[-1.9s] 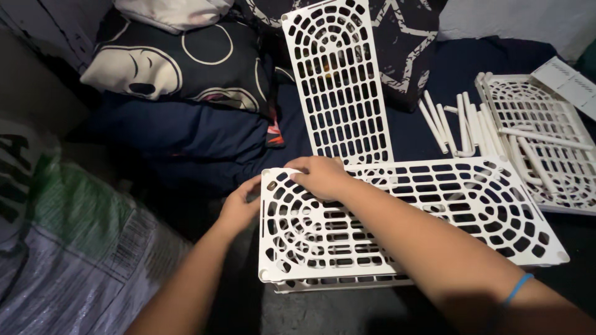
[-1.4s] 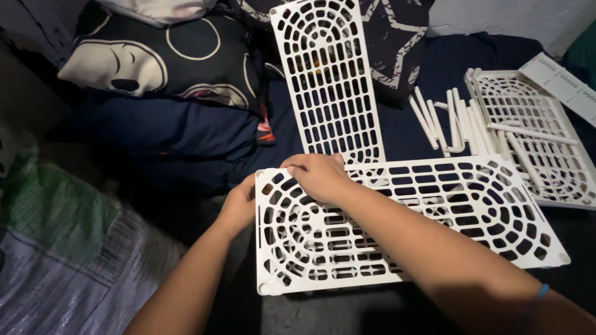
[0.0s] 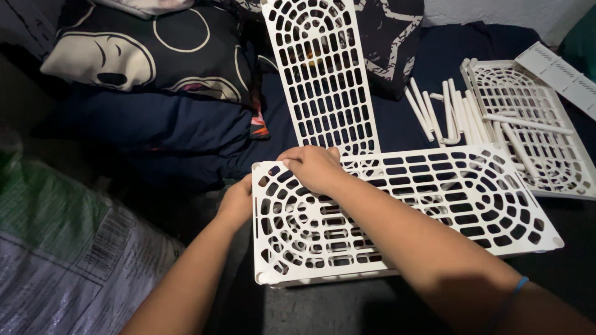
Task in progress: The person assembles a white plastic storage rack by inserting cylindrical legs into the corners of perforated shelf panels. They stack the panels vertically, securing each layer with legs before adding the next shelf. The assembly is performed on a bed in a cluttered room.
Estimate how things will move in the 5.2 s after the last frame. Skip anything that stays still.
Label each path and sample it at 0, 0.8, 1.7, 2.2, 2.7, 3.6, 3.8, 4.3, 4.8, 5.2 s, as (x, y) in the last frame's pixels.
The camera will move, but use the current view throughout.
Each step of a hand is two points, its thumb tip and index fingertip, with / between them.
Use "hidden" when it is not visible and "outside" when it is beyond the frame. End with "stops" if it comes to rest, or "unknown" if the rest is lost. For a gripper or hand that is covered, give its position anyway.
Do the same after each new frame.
white perforated shelf panel: (398, 209) (400, 211) (401, 211) (404, 214) (394, 219) (355, 206) stops
white plastic tube leg: (520, 150) (520, 150) (520, 150) (520, 150) (520, 150) (520, 150) (520, 150) (520, 150) (514, 162) (563, 139)
left hand: (266, 192)/(263, 180) (263, 188)/(263, 178) (262, 187)/(260, 175) (281, 173)/(262, 134) (263, 204)/(247, 190) (286, 200)/(260, 166) (323, 194)/(298, 159) (391, 175)/(372, 144) (367, 187)/(363, 159) (361, 196)/(358, 166)
right hand: (285, 162)/(280, 165) (288, 165)/(283, 167) (288, 164)/(282, 168) (294, 162)/(290, 145) (486, 176)/(517, 171) (418, 199)/(435, 163) (457, 163)/(465, 145) (507, 195)/(520, 175) (508, 192)/(516, 180) (573, 127)/(582, 129)

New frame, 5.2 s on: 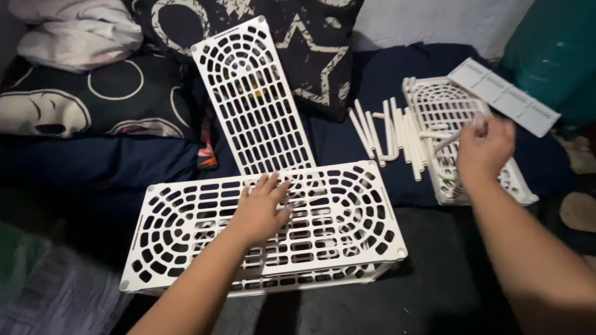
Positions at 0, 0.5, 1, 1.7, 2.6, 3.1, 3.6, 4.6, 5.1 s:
white plastic tube leg: (457, 136) (403, 132) (396, 129) (389, 125) (382, 120) stops
white plastic tube leg: hidden hidden hidden hidden (417, 150) (438, 143) (412, 203) (413, 242) (422, 215)
left hand: (290, 210)/(287, 183) (278, 228)/(273, 198) (276, 230)/(272, 200) (272, 232)/(275, 206) (267, 238)/(272, 213) (272, 230)/(275, 202) (295, 269)/(296, 220) (292, 252)/(293, 216) (289, 226)/(283, 184)
right hand: (470, 123)/(479, 124) (433, 92)/(431, 91) (412, 93)/(417, 89) (387, 107)/(394, 91) (411, 192)/(412, 177) (443, 127)/(451, 120) (428, 161)/(423, 160) (408, 227)/(407, 231) (442, 196)/(449, 182)

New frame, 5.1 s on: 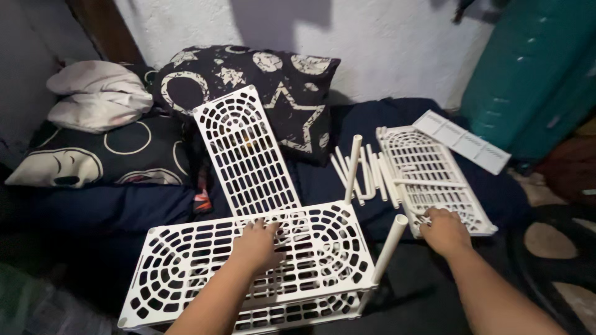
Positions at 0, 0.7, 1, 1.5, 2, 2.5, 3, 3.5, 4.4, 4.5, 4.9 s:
white plastic tube leg: (429, 183) (429, 183) (431, 180) (433, 123) (186, 212) (113, 219) (120, 196) (125, 197) stops
left hand: (283, 263)/(276, 223) (279, 259)/(277, 212) (280, 258)/(278, 211) (274, 260)/(276, 225) (178, 253)/(170, 232) (181, 260)/(168, 234) (178, 263)/(164, 234) (180, 261)/(182, 239) (261, 233)/(260, 224) (260, 230)/(261, 223) (263, 230)/(267, 216)
right hand: (424, 226)/(428, 212) (411, 193)/(408, 171) (408, 194)/(406, 182) (442, 117)/(448, 121) (232, 190)/(233, 178) (147, 206)/(148, 196) (130, 181)/(130, 167) (195, 211)/(193, 181) (380, 209)/(388, 198) (384, 208)/(392, 194) (388, 213)/(392, 202)

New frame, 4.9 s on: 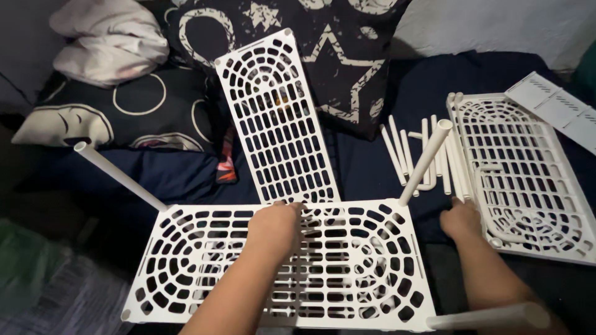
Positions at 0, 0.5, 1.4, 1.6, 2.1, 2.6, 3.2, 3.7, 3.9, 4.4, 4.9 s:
white perforated shelf panel: (279, 128) (279, 128) (279, 128) (279, 128) (279, 128) (279, 128) (279, 128) (279, 128) (279, 128) (300, 118) (237, 33)
white plastic tube leg: (460, 167) (507, 120) (113, 277) (84, 301) (87, 301) (105, 292) outside stops
left hand: (291, 229)/(297, 210) (293, 240)/(302, 210) (107, 244)/(129, 278) (81, 265)/(107, 300) (128, 262)/(121, 294) (147, 265)/(145, 288) (110, 238)/(102, 206) (247, 232)/(231, 197) (252, 235)/(233, 204) (255, 231)/(239, 201) (258, 210)/(223, 173)
right hand: (446, 211)/(454, 197) (537, 132)/(545, 132) (263, 276)/(266, 233) (281, 273)/(282, 238) (278, 274)/(281, 241) (281, 276)/(282, 245) (285, 279)/(287, 248) (313, 225)/(316, 199) (334, 184)/(340, 158) (346, 152)/(350, 141) (352, 116)/(357, 81)

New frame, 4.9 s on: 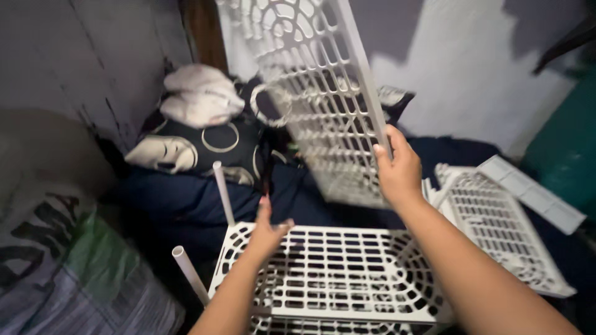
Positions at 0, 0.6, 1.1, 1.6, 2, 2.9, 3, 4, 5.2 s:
white perforated shelf panel: (321, 98) (319, 158) (340, 193) (326, 190) (325, 196) (323, 174) (322, 173) (331, 192) (306, 220)
white plastic tube leg: (192, 276) (192, 276) (192, 276) (192, 276) (192, 276) (192, 276) (192, 276) (192, 276) (163, 294)
left hand: (296, 220)/(269, 192) (282, 186)/(292, 182) (307, 207)/(291, 185) (302, 205)/(287, 182) (308, 210)/(290, 189) (307, 208)/(286, 187) (307, 207)/(285, 187) (304, 217)/(288, 199) (161, 272)/(164, 239)
right hand: (379, 149)/(383, 130) (494, 196)/(486, 182) (493, 228)/(470, 216) (486, 230)/(461, 209) (481, 222)/(469, 212) (434, 189)/(426, 177) (434, 188)/(426, 176) (461, 155)/(450, 133) (192, 251)/(151, 230)

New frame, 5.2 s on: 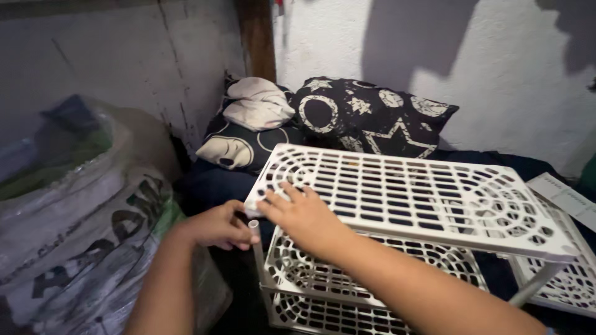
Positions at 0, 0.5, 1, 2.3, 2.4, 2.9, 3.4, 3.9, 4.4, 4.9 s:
white perforated shelf panel: (396, 193) (389, 195) (384, 204) (395, 198) (395, 197) (392, 203) stops
left hand: (255, 238)/(251, 216) (254, 241)/(258, 240) (236, 242)/(248, 233) (280, 177)/(287, 169) (284, 178)/(287, 169) (282, 180)/(283, 163) (280, 178)/(278, 163) (273, 176)/(274, 160) (239, 160)/(248, 154) (267, 154)/(265, 124)
right hand: (286, 221)/(260, 200) (292, 230)/(263, 208) (261, 224)/(255, 168) (275, 156)/(278, 159) (275, 155)/(278, 160) (273, 157)/(276, 158) (271, 159)/(275, 160) (272, 158)/(277, 159) (263, 167)/(274, 144) (350, 149)/(354, 129)

